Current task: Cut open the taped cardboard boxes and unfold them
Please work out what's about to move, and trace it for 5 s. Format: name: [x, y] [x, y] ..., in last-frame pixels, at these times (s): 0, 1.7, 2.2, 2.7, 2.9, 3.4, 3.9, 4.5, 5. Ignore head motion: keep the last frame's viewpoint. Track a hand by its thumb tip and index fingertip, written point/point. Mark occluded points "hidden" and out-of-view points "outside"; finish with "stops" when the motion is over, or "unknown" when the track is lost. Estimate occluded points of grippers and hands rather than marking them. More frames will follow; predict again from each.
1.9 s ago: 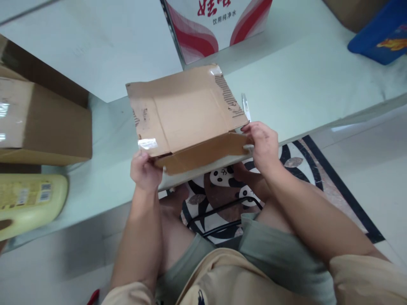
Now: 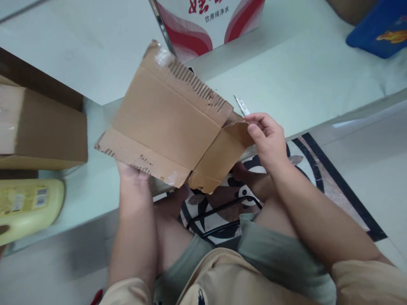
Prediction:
opened brown cardboard box: [172, 125] outside stops
small taped cardboard box: [39, 125] [39, 125] [39, 125] [45, 127] [55, 124] [185, 162] [203, 135] [201, 148] [200, 147]
left hand: [115, 127]/[140, 138] [138, 139]/[122, 131] [97, 151]/[83, 148] [58, 182]/[58, 183] [50, 183]/[53, 184] outside/[23, 169] [114, 135]/[128, 130] [129, 130]/[134, 119] [140, 132]/[141, 121]

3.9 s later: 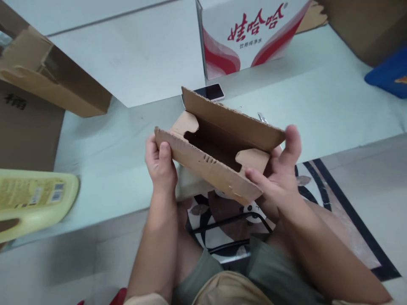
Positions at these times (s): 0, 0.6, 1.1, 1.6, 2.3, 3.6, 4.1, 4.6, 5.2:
small taped cardboard box: [219, 146] [216, 158] [216, 157] [214, 156] [219, 155] [219, 154] [220, 153] stops
white utility knife: [263, 119] [263, 119] [263, 119] [263, 119] [259, 138] [256, 178] [252, 179] [247, 181] [251, 179]
left hand: [162, 141]/[166, 136] [175, 138]/[174, 127] [184, 141]/[183, 129] [200, 153]/[207, 145] [200, 155]/[209, 145] [206, 154]/[206, 133] [205, 154]/[204, 134] [200, 155]/[205, 136] [200, 155]/[206, 136]
right hand: [245, 169]/[281, 124] [254, 178]/[243, 156] [250, 174]/[241, 160] [249, 180]/[239, 162] [266, 149]/[262, 136] [252, 191]/[232, 162] [239, 176]/[227, 170] [234, 177]/[224, 169] [237, 175]/[226, 169]

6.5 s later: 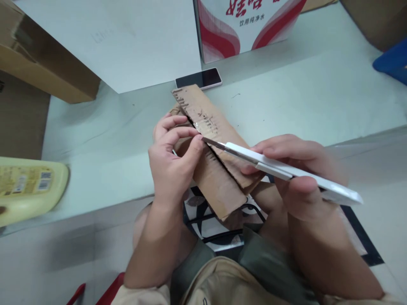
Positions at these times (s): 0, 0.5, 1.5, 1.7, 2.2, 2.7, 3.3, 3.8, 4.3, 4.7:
small taped cardboard box: [213, 151] [220, 152] [233, 189] [234, 190] [238, 191] [238, 190] [238, 190] [237, 190] [239, 189] [241, 191]
white utility knife: [287, 172] [302, 169] [331, 177] [330, 189] [322, 202] [323, 201] [331, 212] [334, 219] [335, 225] [334, 208]
left hand: [199, 135]/[199, 138] [210, 145]/[208, 131] [219, 144]/[220, 137] [218, 144]/[222, 135] [222, 141]/[222, 134] [221, 140]/[220, 133] [222, 139]/[222, 134] [221, 140]/[222, 134] [220, 141]/[226, 134] [224, 142]/[227, 135]
right hand: [300, 194]/[264, 160] [279, 174]/[291, 154] [301, 191]/[306, 184] [288, 209]/[301, 194] [273, 203]/[305, 219] [269, 209]/[300, 223] [267, 207]/[296, 231] [267, 207]/[309, 237] [265, 207]/[305, 237] [267, 200]/[304, 223]

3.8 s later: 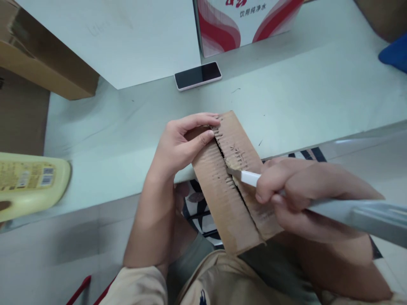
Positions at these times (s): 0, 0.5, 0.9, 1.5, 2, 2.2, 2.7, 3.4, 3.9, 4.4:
small taped cardboard box: [235, 183] [237, 183] [239, 185] [242, 187] [241, 186] [241, 186] [242, 186] [244, 189] stops
white utility knife: [331, 208] [331, 214] [331, 198] [333, 190] [330, 189] [330, 192] [330, 192] [331, 154] [325, 154] [318, 180]
left hand: [219, 134]/[220, 128] [219, 135]/[224, 128] [222, 136]/[226, 128] [225, 138]/[228, 130] [225, 138]/[228, 130] [226, 139]/[228, 130] [225, 138]/[228, 130] [229, 139]/[232, 131] stops
right hand: [265, 198]/[305, 226] [262, 198]/[301, 226] [265, 191]/[301, 213] [274, 188]/[310, 206] [279, 191]/[326, 207] [271, 190]/[317, 210] [265, 191]/[330, 218] [259, 189]/[276, 164] [257, 171]/[270, 155] [254, 187]/[271, 180]

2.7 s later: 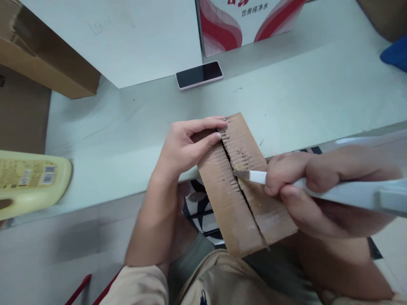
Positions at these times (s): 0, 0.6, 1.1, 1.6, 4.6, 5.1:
small taped cardboard box: [242, 185] [245, 188] [244, 187] [245, 187] [247, 189] [249, 189]
white utility knife: [331, 190] [332, 152] [326, 152] [319, 178] [317, 185] [322, 185]
left hand: [226, 136]/[229, 129] [229, 138]/[233, 130] [230, 139]/[232, 131] [229, 139]/[233, 131] [231, 140]/[236, 131] [233, 142]/[238, 130]
right hand: [266, 189]/[330, 216] [260, 186]/[277, 162] [258, 169]/[271, 154] [255, 185]/[272, 177] [299, 205]/[292, 198] [330, 203]/[311, 189]

